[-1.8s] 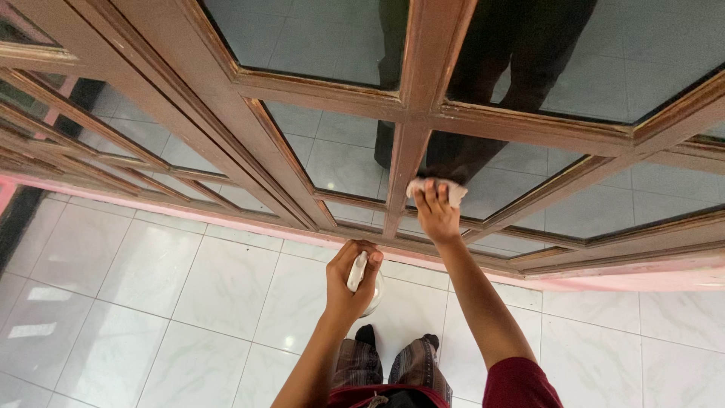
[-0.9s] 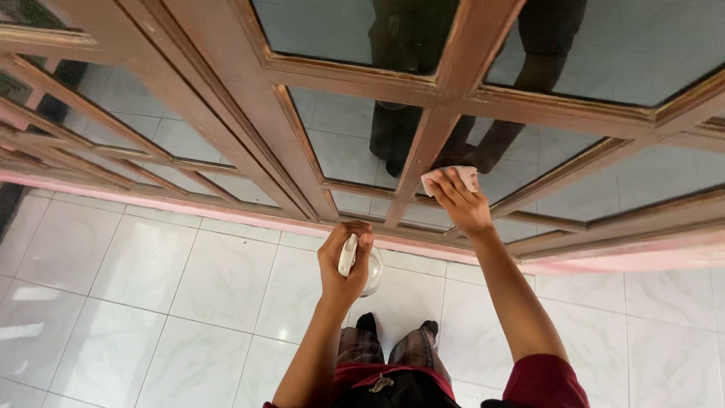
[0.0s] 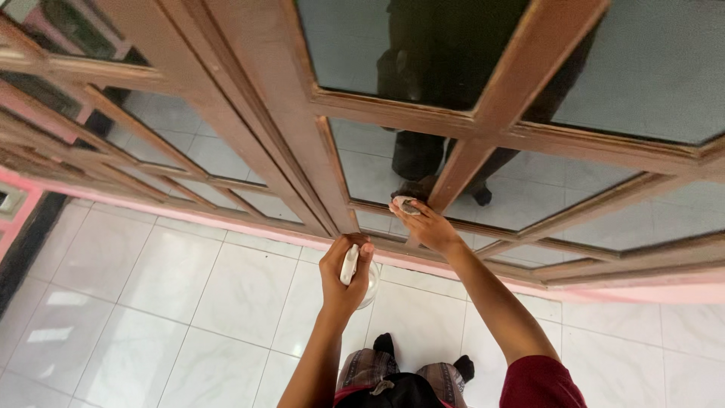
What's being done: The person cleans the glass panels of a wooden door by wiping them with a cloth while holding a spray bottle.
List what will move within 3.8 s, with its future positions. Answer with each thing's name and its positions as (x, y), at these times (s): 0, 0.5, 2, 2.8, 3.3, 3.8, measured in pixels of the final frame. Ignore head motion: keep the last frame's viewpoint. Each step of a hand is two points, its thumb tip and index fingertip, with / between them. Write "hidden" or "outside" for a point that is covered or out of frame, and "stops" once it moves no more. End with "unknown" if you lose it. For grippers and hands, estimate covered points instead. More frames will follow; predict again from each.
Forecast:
clear spray bottle with white trigger: (357, 277) (394, 266) (439, 257) (448, 241) (470, 280) (490, 303)
pale pink cleaning cloth: (407, 205) (547, 237) (539, 349) (558, 325) (564, 326) (595, 342)
left hand: (372, 243)/(367, 245) (421, 248)/(416, 251) (460, 256)/(468, 250) (455, 237)/(467, 231) (497, 266)/(495, 265) (534, 277)/(521, 275)
right hand: (412, 224)/(395, 209) (531, 251)/(522, 228) (523, 355)/(526, 329) (541, 334)/(543, 308) (562, 332)/(557, 309) (581, 348)/(580, 333)

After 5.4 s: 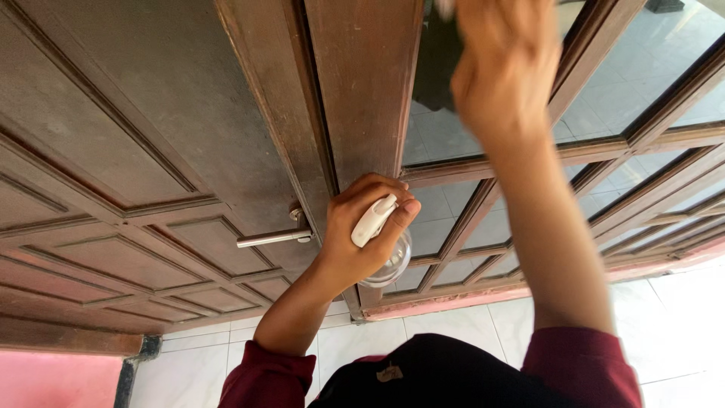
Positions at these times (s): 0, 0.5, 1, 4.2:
clear spray bottle with white trigger: (381, 240) (398, 261) (419, 264) (432, 306)
left hand: (415, 207)/(408, 205) (422, 219)/(418, 219) (433, 222)/(422, 222) (441, 262)/(442, 265)

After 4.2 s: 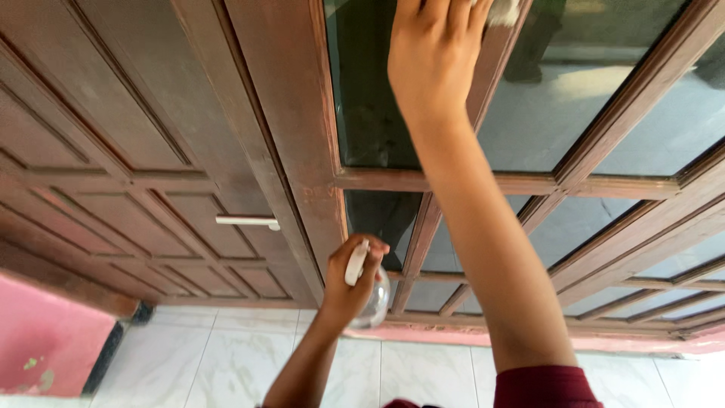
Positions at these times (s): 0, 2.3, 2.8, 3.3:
clear spray bottle with white trigger: (362, 283) (472, 256) (469, 260) (449, 273)
left hand: (379, 245)/(381, 250) (504, 220)/(497, 225) (498, 224)/(490, 230) (479, 233)/(472, 239)

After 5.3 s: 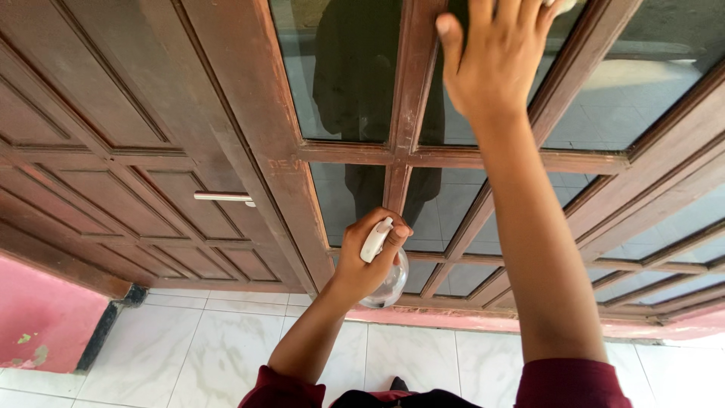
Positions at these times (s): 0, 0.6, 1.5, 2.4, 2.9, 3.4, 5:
clear spray bottle with white trigger: (381, 262) (365, 325) (450, 269) (477, 232) (442, 230) (432, 246) (424, 239)
pale pink cleaning cloth: (560, 6) (468, 133) (549, 140) hidden hidden outside hidden
left hand: (406, 228)/(404, 235) (392, 287)/(391, 293) (482, 234)/(475, 243) (502, 200)/(497, 206) (453, 196)/(453, 200) (447, 213)/(447, 219) (449, 199)/(441, 206)
right hand: (445, 28)/outside (436, 155)/(444, 121) (522, 151)/(548, 120) unknown

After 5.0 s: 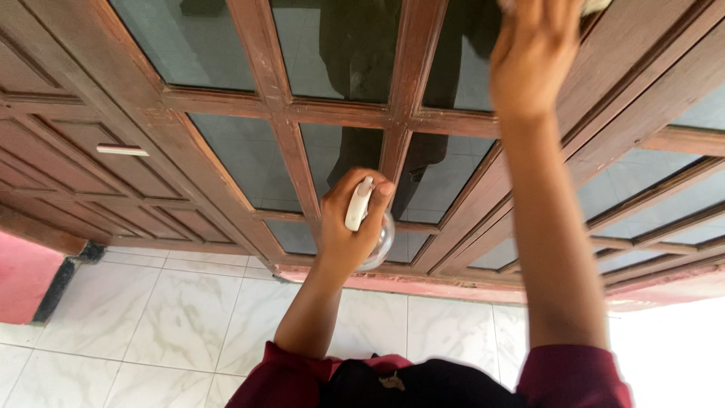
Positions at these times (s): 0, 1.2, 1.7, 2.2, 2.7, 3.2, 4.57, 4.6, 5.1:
clear spray bottle with white trigger: (366, 223) (358, 239) (365, 244) (369, 239) (349, 244) (307, 240) (253, 229) (251, 229) (227, 241)
pale pink cleaning cloth: hidden (497, 105) (435, 173) (431, 207) (462, 152) (382, 173) (395, 205) (398, 202) (324, 138)
left hand: (393, 182)/(387, 189) (376, 201)/(375, 201) (379, 220)/(377, 223) (389, 219)/(384, 219) (365, 211)/(361, 213) (320, 207)/(318, 209) (261, 208)/(261, 199) (260, 208)/(259, 198) (233, 215)/(235, 206)

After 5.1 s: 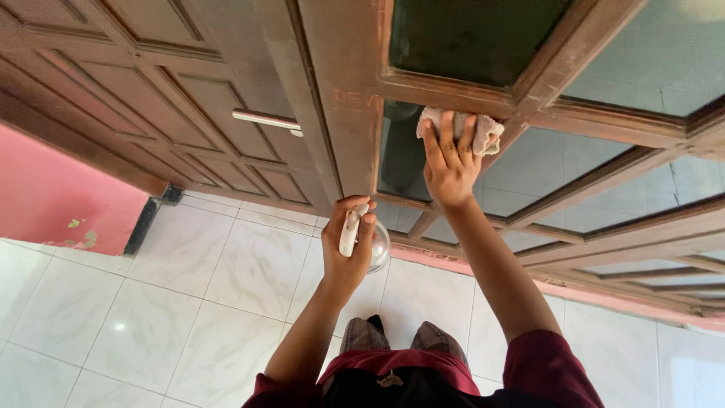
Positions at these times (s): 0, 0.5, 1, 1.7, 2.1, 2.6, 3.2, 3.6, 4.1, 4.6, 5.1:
clear spray bottle with white trigger: (360, 240) (346, 242) (339, 240) (370, 240) (429, 238) (509, 247) (579, 229) (600, 200) (640, 196) (680, 187) outside
pale pink cleaning cloth: (459, 130) (421, 153) (405, 205) (457, 156) (531, 162) (708, 173) outside outside outside outside outside
left hand: (371, 214)/(367, 202) (357, 217)/(353, 209) (350, 216)/(347, 208) (387, 217)/(383, 207) (451, 215)/(446, 203) (539, 227)/(530, 213) (625, 213)/(612, 201) (650, 187)/(636, 177) (689, 179)/(679, 160) outside/(722, 137) outside
right hand: (434, 140)/(426, 123) (404, 165)/(391, 146) (402, 222)/(385, 207) (438, 164)/(428, 157) (516, 181)/(508, 174) (666, 196)/(656, 180) outside outside unknown

